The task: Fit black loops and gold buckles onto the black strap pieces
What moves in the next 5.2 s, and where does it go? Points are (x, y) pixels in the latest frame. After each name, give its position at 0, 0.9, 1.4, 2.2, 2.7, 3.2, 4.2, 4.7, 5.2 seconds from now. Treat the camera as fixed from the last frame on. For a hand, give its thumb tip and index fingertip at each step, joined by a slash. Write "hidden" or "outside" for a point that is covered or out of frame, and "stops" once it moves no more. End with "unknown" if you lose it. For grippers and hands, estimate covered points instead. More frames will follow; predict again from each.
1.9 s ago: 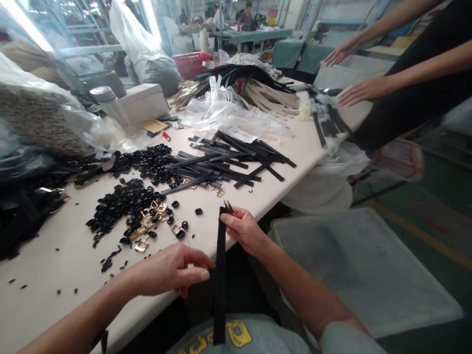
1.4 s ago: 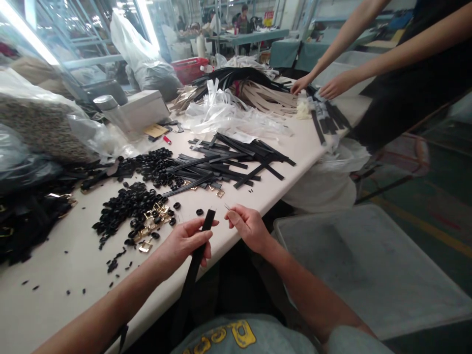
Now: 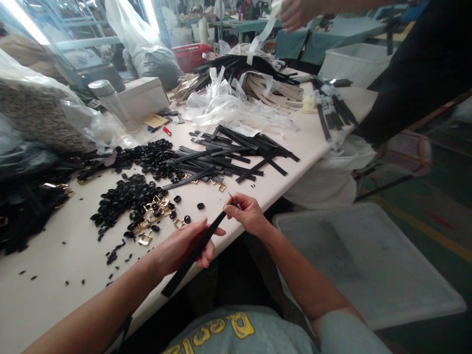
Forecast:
black strap piece: (195, 254) (199, 235) (199, 237) (201, 241) (199, 242) (196, 232) (194, 238) (195, 214) (186, 207)
pink-handled thread snips: (234, 200) (225, 218) (227, 213) (224, 216) (226, 211) (238, 212) (221, 217) (225, 187) (222, 144)
left hand: (210, 219)/(222, 233) (208, 229)/(214, 219) (208, 231)/(214, 221) (208, 238)/(214, 220) (208, 236)/(216, 220) (201, 229)/(212, 216) (203, 230)/(216, 221) (200, 215)/(207, 212) (188, 206)/(196, 207)
right hand: (223, 208)/(224, 210) (219, 221)/(227, 226) (221, 217)/(228, 222) (219, 220)/(226, 223) (216, 221)/(218, 210) (224, 217)/(230, 221) (216, 221)/(226, 220) (220, 191)/(229, 195) (219, 144)/(223, 148)

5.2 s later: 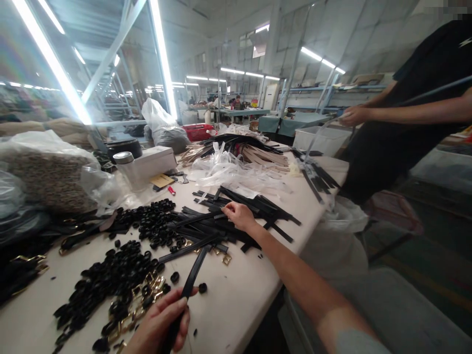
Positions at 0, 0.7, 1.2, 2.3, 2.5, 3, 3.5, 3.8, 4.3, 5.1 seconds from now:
black strap piece: (184, 295) (143, 345) outside outside outside (73, 324) (86, 334) (100, 344) outside outside
pink-handled thread snips: (225, 209) (222, 209) (222, 209) (222, 209) (222, 209) (222, 209) (223, 198) (233, 241) (194, 336) outside
left hand: (188, 295)/(196, 293) (160, 303)/(172, 309) outside outside outside (71, 319)/(59, 317) (58, 350)/(56, 340) outside/(72, 347) outside outside
right hand: (222, 208)/(225, 212) (207, 284)/(194, 263) outside outside outside (234, 217)/(232, 212) (222, 199)/(223, 198) (229, 248)/(222, 241) outside outside

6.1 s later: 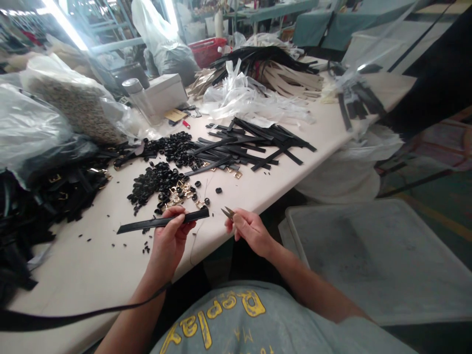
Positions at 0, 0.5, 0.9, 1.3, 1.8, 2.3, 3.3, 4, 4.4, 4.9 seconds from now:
black strap piece: (164, 221) (150, 227) (155, 230) (163, 228) (168, 225) (180, 229) (172, 269) (189, 241) (184, 222) (144, 254)
pink-handled thread snips: (230, 215) (212, 229) (212, 223) (214, 218) (216, 217) (226, 208) (202, 209) (206, 208) (217, 160) (235, 120)
left hand: (185, 216)/(183, 212) (174, 218)/(171, 214) (179, 220)/(177, 217) (185, 220)/(182, 216) (185, 219)/(183, 214) (195, 227)/(195, 225) (188, 223)/(193, 208) (202, 221)/(209, 213) (191, 209)/(198, 201) (151, 216)/(158, 205)
right hand: (232, 216)/(225, 229) (220, 220)/(210, 244) (214, 223)/(213, 235) (213, 223)/(218, 227) (217, 218)/(221, 227) (219, 215)/(222, 218) (198, 214)/(206, 219) (201, 210)/(209, 213) (214, 157)/(222, 166) (227, 119)/(230, 111)

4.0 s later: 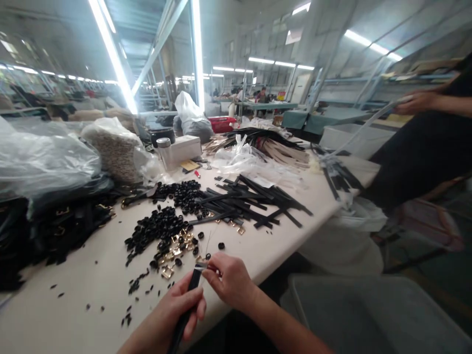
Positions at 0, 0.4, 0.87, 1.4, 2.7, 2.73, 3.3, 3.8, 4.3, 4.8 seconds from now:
black strap piece: (185, 313) (183, 283) (129, 327) (138, 308) (131, 335) (131, 336) (141, 319) (144, 264) (157, 260) (159, 252)
pink-handled thread snips: (206, 266) (223, 213) (242, 179) (247, 186) stops
long loose thread: (207, 246) (207, 246) (207, 246) (207, 246) (193, 306) (194, 307) hidden hidden hidden hidden
left hand: (205, 285)/(210, 275) (195, 268)/(199, 257) (150, 271)/(158, 257) (144, 265)/(151, 256) (138, 291)/(144, 278) (137, 292)/(144, 279) (143, 278)/(152, 269) (133, 235)/(144, 233) (133, 237)/(147, 229) (139, 236)/(142, 232)
right hand: (204, 271)/(211, 275) (222, 212)/(228, 221) (236, 179)/(238, 174) (195, 290)/(199, 292) (201, 295)/(199, 300) (203, 294)/(200, 298) (335, 303)/(336, 306) (211, 288)/(209, 245) (163, 238)/(160, 227) (170, 246)/(173, 253)

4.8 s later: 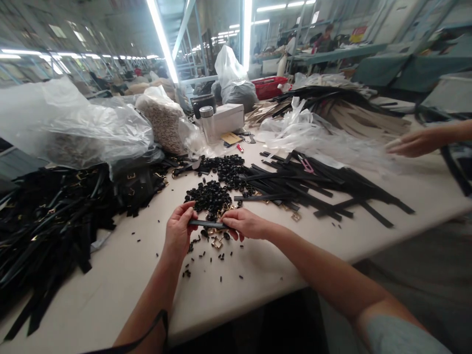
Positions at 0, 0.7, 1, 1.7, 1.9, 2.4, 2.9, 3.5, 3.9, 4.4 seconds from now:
black strap piece: (211, 224) (215, 219) (220, 217) (225, 215) (226, 216) (238, 201) (235, 214) (231, 218) (232, 213) (232, 210)
left hand: (193, 207)/(194, 203) (203, 212)/(202, 203) (206, 212)/(206, 208) (206, 212)/(207, 206) (206, 213)/(206, 205) (219, 222)/(216, 215) (219, 220)/(219, 218) (215, 218)/(213, 215) (213, 218)/(211, 213) (217, 224)/(214, 225)
right hand: (221, 220)/(224, 228) (225, 217)/(223, 218) (229, 222)/(227, 219) (234, 222)/(230, 213) (237, 221)/(233, 212) (256, 177)/(255, 168) (231, 208)/(230, 216) (231, 224)/(229, 221) (237, 217)/(236, 215) (242, 208)/(236, 202)

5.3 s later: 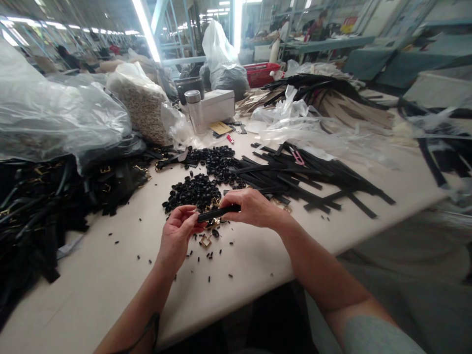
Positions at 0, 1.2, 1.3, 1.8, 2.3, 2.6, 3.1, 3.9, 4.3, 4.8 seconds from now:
black strap piece: (219, 211) (220, 216) (219, 217) (217, 217) (221, 212) (217, 218) (230, 199) (225, 213) (220, 215) (221, 213)
left hand: (198, 214)/(193, 209) (203, 215)/(202, 228) (203, 215)/(202, 226) (200, 214)/(200, 224) (199, 215)/(199, 224) (200, 214)/(200, 225) (222, 234)/(221, 217) (214, 229)/(215, 224) (212, 224)/(211, 223) (208, 221)/(208, 221)
right hand: (224, 216)/(223, 211) (225, 208)/(220, 212) (225, 206)/(219, 210) (226, 210)/(220, 205) (232, 198)/(223, 191) (221, 226)/(216, 221) (229, 186)/(228, 178) (230, 192)/(223, 181) (215, 225)/(210, 218) (218, 217)/(217, 213)

